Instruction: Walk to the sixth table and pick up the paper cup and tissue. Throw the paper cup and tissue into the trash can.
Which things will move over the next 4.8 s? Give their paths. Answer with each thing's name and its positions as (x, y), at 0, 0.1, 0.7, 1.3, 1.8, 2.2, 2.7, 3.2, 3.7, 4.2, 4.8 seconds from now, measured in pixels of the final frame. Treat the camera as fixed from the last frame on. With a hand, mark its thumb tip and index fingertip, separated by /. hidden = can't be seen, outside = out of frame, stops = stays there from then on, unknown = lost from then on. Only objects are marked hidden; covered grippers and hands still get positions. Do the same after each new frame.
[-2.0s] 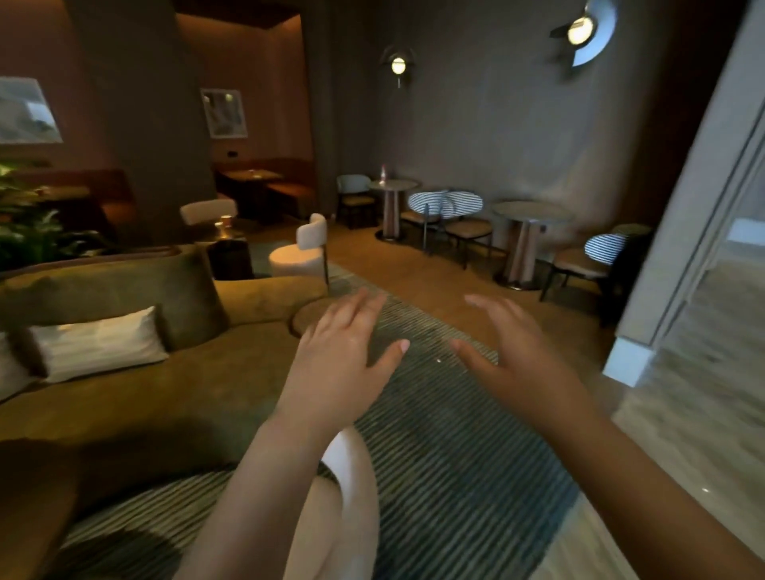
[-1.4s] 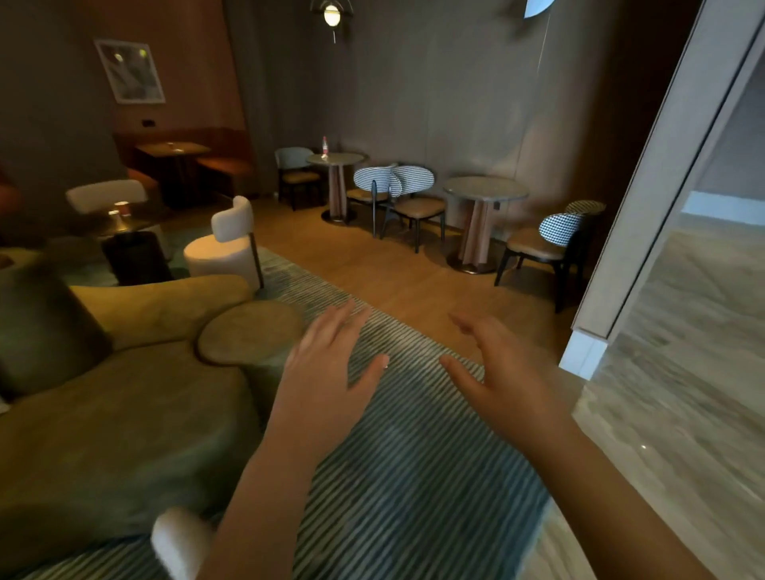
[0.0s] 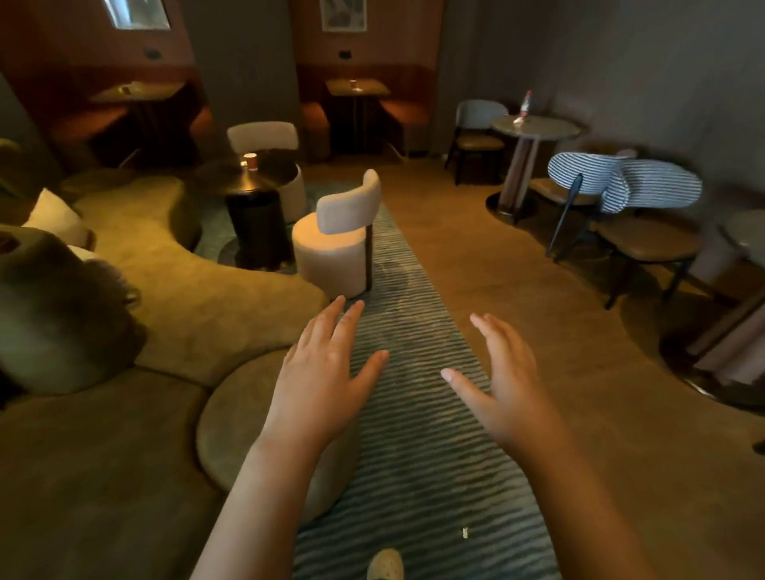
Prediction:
small crumpled white tissue: hidden hidden hidden hidden hidden (247, 165) (247, 165) (247, 165) (247, 165) (246, 165) (266, 166)
left hand: (386, 350)/(360, 293) (388, 291)/(366, 249) (440, 177)/(427, 163) (422, 138)/(412, 133) (415, 111)/(406, 107) (400, 106)/(390, 103) (356, 108)/(345, 105) (317, 106)/(306, 102) (277, 129)/(267, 126) (259, 150)/(253, 152) (269, 145)/(267, 147)
right hand: (446, 365)/(468, 307) (441, 304)/(459, 261) (486, 184)/(491, 172) (453, 141)/(453, 133) (440, 115)/(441, 110) (423, 108)/(422, 103) (374, 102)/(369, 98) (328, 104)/(321, 101) (275, 129)/(266, 128) (253, 158)/(243, 158) (267, 158)/(264, 160)

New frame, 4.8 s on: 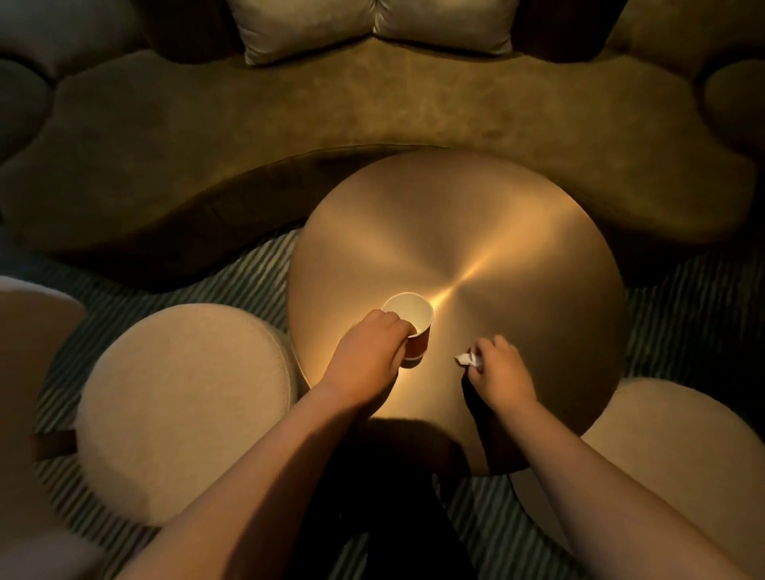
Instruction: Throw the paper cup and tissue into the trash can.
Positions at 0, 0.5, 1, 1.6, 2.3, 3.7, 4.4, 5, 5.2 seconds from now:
red paper cup: (409, 324) outside outside outside outside outside outside outside outside
small crumpled white tissue: (469, 359) (7, 511) outside outside outside outside outside outside outside
left hand: (406, 338)/(412, 333) outside unknown
right hand: (470, 363)/(473, 352) outside unknown

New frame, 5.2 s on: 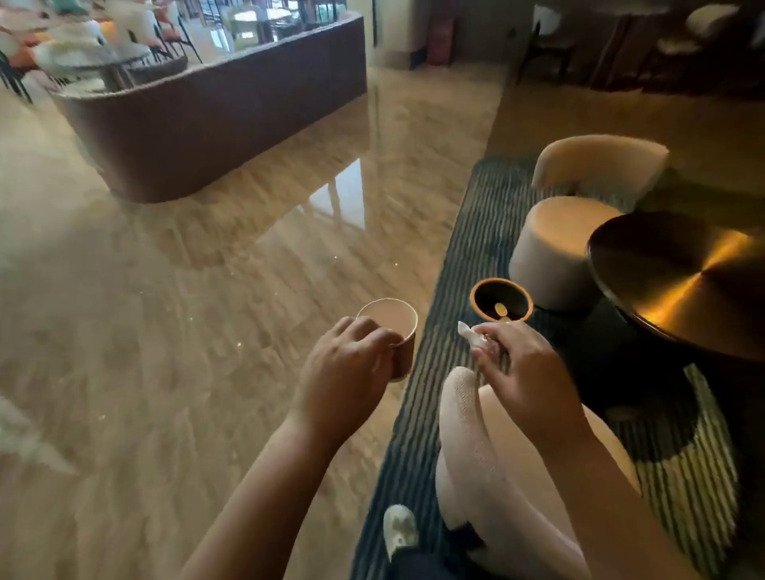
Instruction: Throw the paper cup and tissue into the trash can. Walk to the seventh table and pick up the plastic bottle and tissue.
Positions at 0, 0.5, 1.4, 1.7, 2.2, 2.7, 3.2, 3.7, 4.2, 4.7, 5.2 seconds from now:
red paper cup: (391, 335) (431, 262) (473, 259) (471, 277) (484, 304) (488, 307) (488, 307) hidden hidden hidden hidden
small crumpled white tissue: (477, 338) (491, 233) (503, 224) (509, 247) (511, 279) hidden hidden hidden hidden hidden hidden
left hand: (388, 349)/(395, 344) (433, 217)/(439, 217) (474, 200)/(480, 203) (480, 220)/(485, 223) (491, 263)/(496, 265) (514, 210)/(521, 208) (537, 101)/(561, 83) (540, 66)/(619, 29) unknown
right hand: (474, 351)/(476, 333) (487, 239)/(493, 228) (499, 224)/(505, 223) (506, 247)/(510, 247) (509, 279)/(514, 279) (529, 227)/(539, 229) (536, 123)/(561, 117) (521, 99)/(584, 67) unknown

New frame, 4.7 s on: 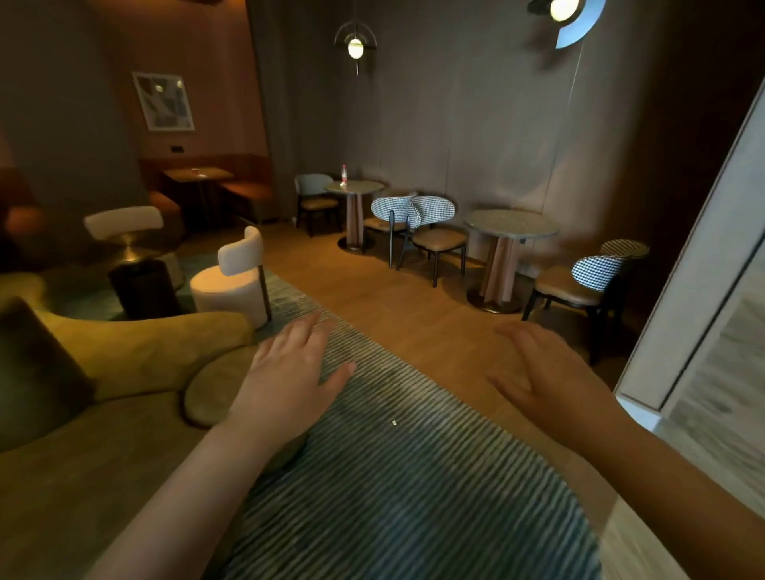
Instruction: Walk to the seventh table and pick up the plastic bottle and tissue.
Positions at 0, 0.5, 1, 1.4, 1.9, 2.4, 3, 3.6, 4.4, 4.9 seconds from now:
left hand: (355, 359)/(338, 309) (408, 254)/(402, 233) (366, 213)/(357, 200) (344, 194)/(337, 183) (348, 181)/(345, 170) (330, 176)/(327, 170) (320, 167)/(317, 161) (316, 165)/(313, 160) (319, 162)/(318, 157) (329, 161)/(329, 157)
right hand: (482, 374)/(489, 325) (428, 260)/(430, 237) (388, 210)/(389, 200) (366, 197)/(368, 187) (366, 183)/(370, 177) (344, 177)/(346, 172) (334, 173)/(336, 169) (332, 168)/(334, 166) (330, 170)/(333, 169) (338, 177)/(341, 176)

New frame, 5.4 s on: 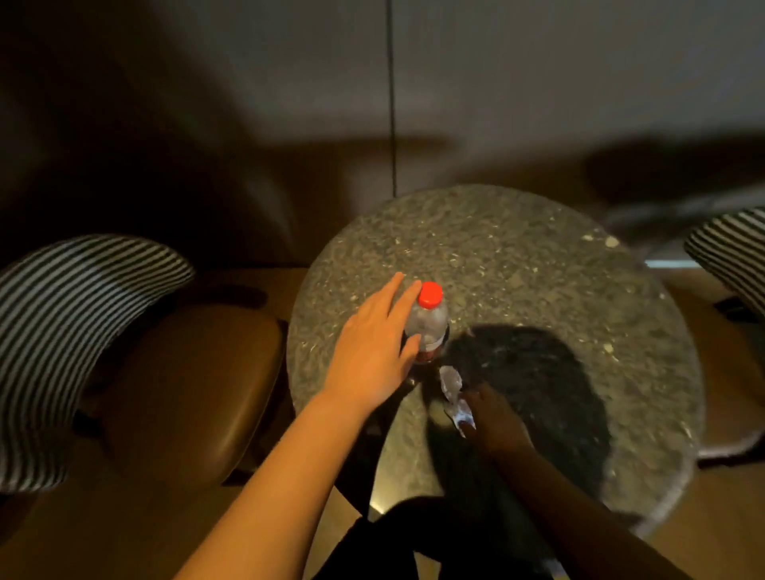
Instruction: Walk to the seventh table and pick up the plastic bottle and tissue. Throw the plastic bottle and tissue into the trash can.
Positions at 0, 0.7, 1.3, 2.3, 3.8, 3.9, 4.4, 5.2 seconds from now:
plastic bottle with red cap: (428, 323) (512, 341) outside hidden hidden hidden hidden hidden
larger crumpled white tissue: (455, 399) (611, 400) outside hidden hidden hidden hidden hidden
left hand: (418, 336)/(416, 279) (538, 331)/(550, 297) unknown
right hand: (455, 419)/(456, 396) (610, 424)/(613, 414) outside unknown

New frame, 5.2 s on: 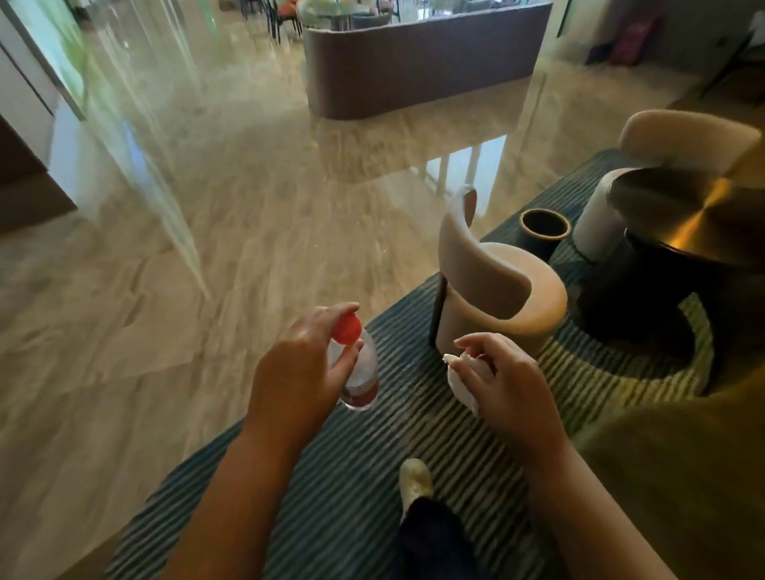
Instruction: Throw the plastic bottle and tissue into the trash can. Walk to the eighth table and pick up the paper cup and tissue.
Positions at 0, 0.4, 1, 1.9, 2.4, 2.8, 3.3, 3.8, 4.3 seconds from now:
plastic bottle with red cap: (354, 361) (354, 207) (369, 112) (498, 93) (543, 122) (556, 158) (550, 196) (540, 201) (540, 201)
larger crumpled white tissue: (466, 379) (428, 193) (404, 117) (524, 104) (548, 122) (563, 157) (555, 194) hidden hidden
left hand: (358, 346)/(355, 307) (355, 178)/(354, 154) (371, 84)/(373, 75) (497, 72)/(504, 64) (545, 98)/(549, 95) (556, 135)/(560, 134) (549, 177)/(556, 177) (587, 106)/(603, 101) (577, 6)/outside
right hand: (450, 360)/(454, 344) (419, 179)/(422, 174) (397, 113)/(400, 108) (524, 104)/(527, 101) (552, 121)/(552, 123) (569, 156)/(569, 157) (563, 194)/(565, 196) (597, 107)/(607, 110) (573, 13)/(590, 4)

